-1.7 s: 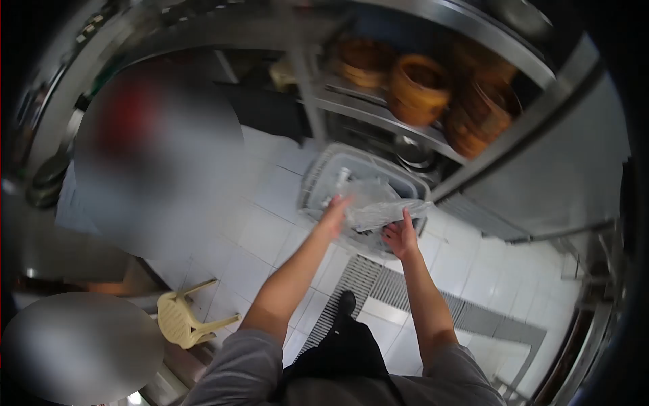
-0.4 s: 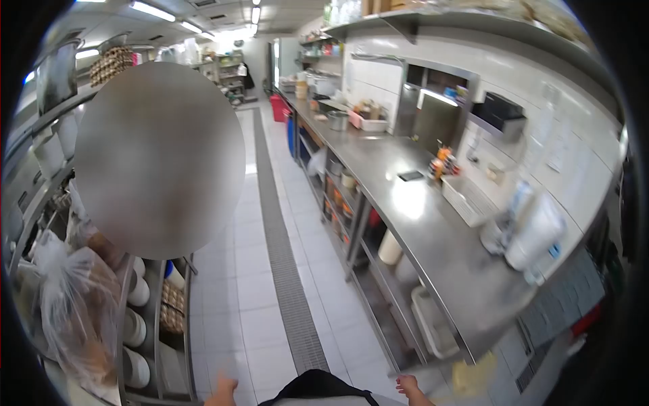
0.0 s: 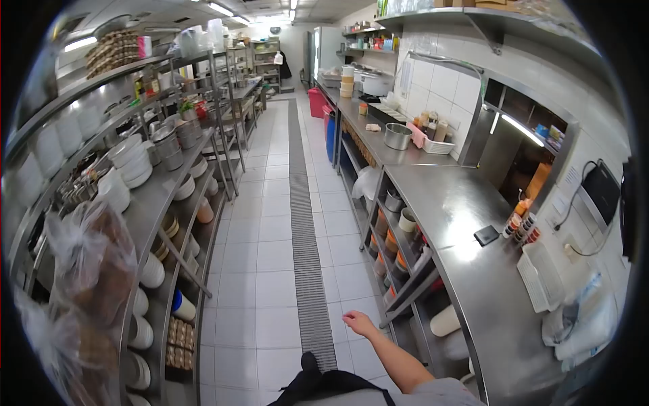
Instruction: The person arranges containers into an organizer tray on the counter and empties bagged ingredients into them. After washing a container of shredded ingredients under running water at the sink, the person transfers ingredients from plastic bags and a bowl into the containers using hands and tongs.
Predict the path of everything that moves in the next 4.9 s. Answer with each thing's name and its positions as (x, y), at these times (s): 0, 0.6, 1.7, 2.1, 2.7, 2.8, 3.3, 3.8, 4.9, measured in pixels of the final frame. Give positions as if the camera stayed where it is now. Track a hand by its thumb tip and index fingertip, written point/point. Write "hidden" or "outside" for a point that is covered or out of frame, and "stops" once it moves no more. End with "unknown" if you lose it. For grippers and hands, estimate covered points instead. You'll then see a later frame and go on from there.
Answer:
white paper tub: (348, 71) (348, 71) (348, 71) (347, 70) (374, 93) (377, 103) stops
clear tub of shredded ingredients: (347, 80) (347, 80) (347, 80) (347, 80) (348, 78) (348, 79) (350, 75) (353, 99) (354, 97)
clear round plastic lid: hidden hidden hidden hidden (348, 76) (348, 76) (350, 74) (353, 101) (347, 86)
left hand: outside (264, 223)/(260, 224) (311, 119)/(310, 120) (327, 92)/(327, 93) (344, 75)/(344, 77) (344, 76)/(344, 77) (345, 73)/(347, 74) (352, 97)/(350, 98) (343, 93)/(343, 94)
right hand: (343, 322)/(345, 322) (370, 266)/(374, 271) (343, 94)/(344, 95) (346, 71)/(351, 68) (366, 86)/(369, 85) (369, 94)/(372, 94) (365, 86)/(367, 86) (358, 93)/(359, 96) (348, 80)/(349, 79)

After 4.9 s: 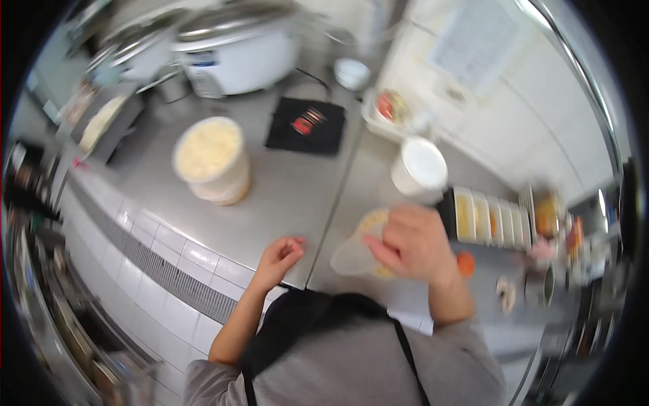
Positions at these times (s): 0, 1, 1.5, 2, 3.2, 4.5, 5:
clear tub of shredded ingredients: (376, 235) (376, 235) (376, 235) (376, 235) (410, 243) (420, 237) (420, 237)
clear round plastic lid: (357, 256) (287, 228) (283, 222) stops
small metal tongs: hidden (176, 55) (182, 63) (142, 40) (467, 270) (492, 215) (490, 211)
left hand: (297, 250)/(296, 250) (179, 66)/(171, 58) (180, 65)/(179, 63) (135, 37)/(136, 33) (406, 275)/(390, 239) (391, 275)/(385, 261) (390, 278)/(386, 265)
right hand: (367, 242)/(394, 246) (257, 221)/(257, 222) (247, 216)/(248, 217) (256, 220)/(260, 221) (473, 286)/(478, 263) (498, 221)/(496, 214) (494, 222)/(496, 216)

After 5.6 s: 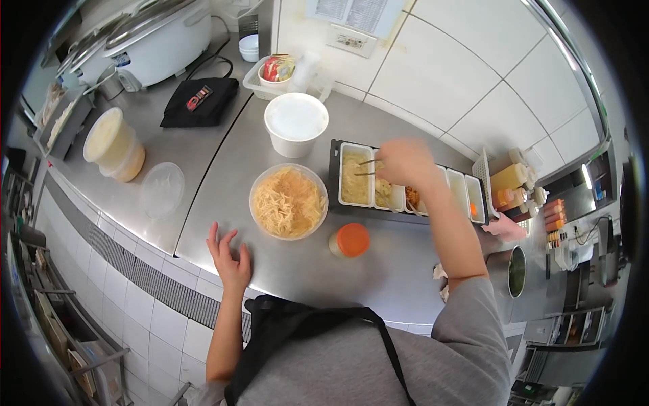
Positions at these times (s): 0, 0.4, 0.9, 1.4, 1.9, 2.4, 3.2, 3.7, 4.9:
clear round plastic lid: (162, 188) (162, 188) (162, 188) (162, 188) (162, 188) (162, 188) (162, 188) (162, 188) (289, 200)
small metal tongs: (372, 166) (291, 215) (320, 192) (391, 158) (372, 170) (375, 167) (365, 176) (342, 183) (342, 183)
left hand: (243, 245)/(236, 232) (242, 247)/(237, 235) (241, 245)/(237, 234) (244, 246)/(239, 235) (245, 247)/(241, 236) (246, 246)/(243, 235) (245, 245)/(241, 235) (142, 220)/(128, 233) (285, 249)/(292, 228)
right hand: (381, 174)/(384, 162) (304, 220)/(310, 209) (333, 199)/(329, 186) (403, 170)/(398, 162) (382, 177)/(392, 173) (392, 176)/(393, 171) (379, 186)/(379, 172) (355, 190)/(353, 160) (389, 238)/(393, 227)

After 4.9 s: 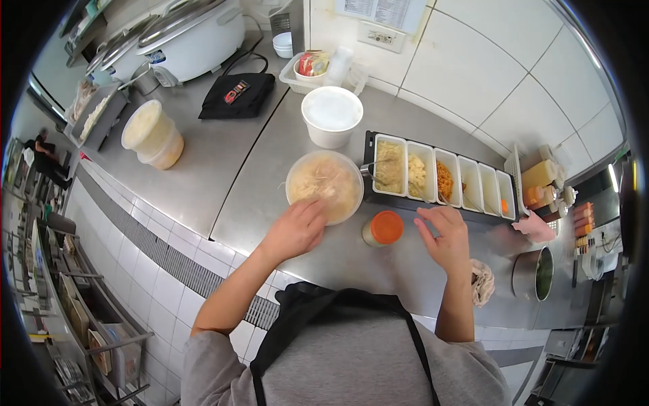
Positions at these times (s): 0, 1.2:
left hand: (320, 232)/(327, 212) (158, 197)/(154, 187)
right hand: (420, 224)/(423, 213) (280, 211)/(287, 211)

